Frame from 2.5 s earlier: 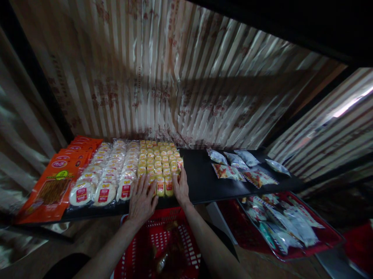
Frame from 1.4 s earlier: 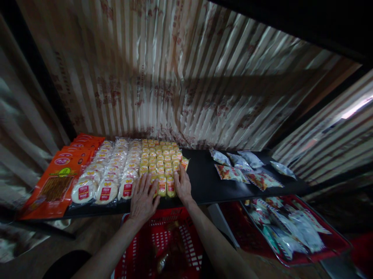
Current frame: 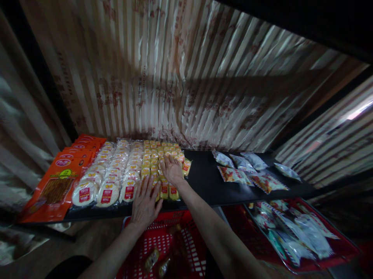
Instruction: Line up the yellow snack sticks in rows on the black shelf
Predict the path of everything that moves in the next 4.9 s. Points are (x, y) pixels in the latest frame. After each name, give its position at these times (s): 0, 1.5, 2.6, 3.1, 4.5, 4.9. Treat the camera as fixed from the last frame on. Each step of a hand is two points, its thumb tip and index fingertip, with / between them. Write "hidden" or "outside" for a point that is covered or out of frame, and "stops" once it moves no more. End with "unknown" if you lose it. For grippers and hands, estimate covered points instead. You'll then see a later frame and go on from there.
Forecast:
left hand: (163, 199)/(161, 182) (168, 202)/(166, 185) (173, 201)/(175, 186) (168, 202)/(171, 188) (158, 201)/(158, 185) (158, 201)/(159, 185)
right hand: (162, 162)/(165, 155) (193, 165)/(193, 161) (185, 167)/(186, 160) (194, 171)/(193, 166) (169, 187)/(181, 172) (169, 187)/(180, 172)

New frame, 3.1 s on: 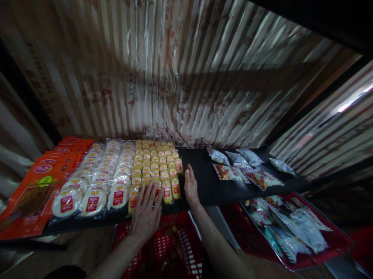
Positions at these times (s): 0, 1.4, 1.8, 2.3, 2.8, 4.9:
left hand: (160, 205)/(163, 190) (150, 205)/(150, 187) (150, 205)/(150, 187) (150, 205)/(150, 187) (149, 208)/(150, 190) unknown
right hand: (187, 170)/(188, 165) (162, 189)/(174, 172) (162, 189)/(174, 172) (162, 189)/(173, 172) (165, 188)/(176, 172) unknown

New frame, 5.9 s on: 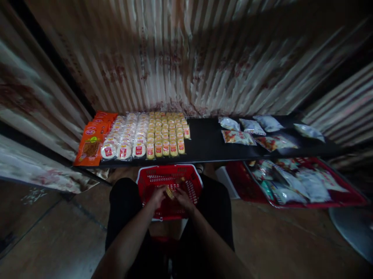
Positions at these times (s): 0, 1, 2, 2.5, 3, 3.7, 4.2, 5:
yellow snack stick with red label: (169, 192) (165, 198) (167, 195) (166, 197) (166, 196) (164, 195) (169, 198) (169, 203)
left hand: (167, 189)/(168, 188) (159, 194)/(159, 190) (160, 194)/(159, 191) (160, 196)/(159, 189) (161, 197)/(159, 189) (160, 193)/(158, 191) (163, 195)/(162, 190) (168, 194)/(165, 195)
right hand: (170, 191)/(170, 190) (167, 205)/(167, 195) (170, 201)/(171, 192) unknown

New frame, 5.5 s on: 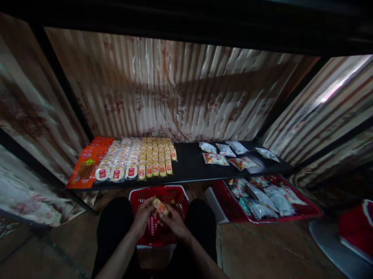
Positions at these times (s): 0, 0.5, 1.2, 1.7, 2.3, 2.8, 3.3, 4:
yellow snack stick with red label: (160, 207) (163, 199) (169, 194) (173, 191) (182, 177) (181, 169) (180, 166) (178, 162)
left hand: (156, 206)/(156, 199) (160, 194)/(159, 191) (165, 194)/(164, 192) (171, 197)/(172, 191) (181, 186)/(183, 179) (184, 175)/(183, 171) (186, 174)/(188, 172) (182, 169)/(183, 166)
right hand: (161, 215)/(158, 206) (161, 205)/(160, 202) (167, 200)/(169, 193) (175, 198)/(175, 191) (184, 183)/(184, 179) (184, 175)/(184, 171) (185, 174)/(182, 169) (182, 169)/(179, 165)

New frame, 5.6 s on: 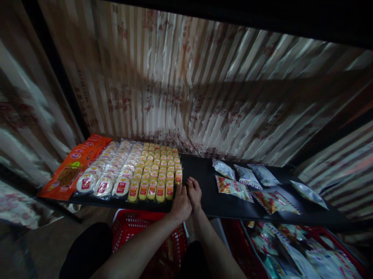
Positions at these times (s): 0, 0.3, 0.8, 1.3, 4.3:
left hand: (189, 197)/(187, 185) (188, 201)/(188, 189) (189, 202)/(187, 189) (191, 222)/(190, 206) (136, 253)/(140, 247)

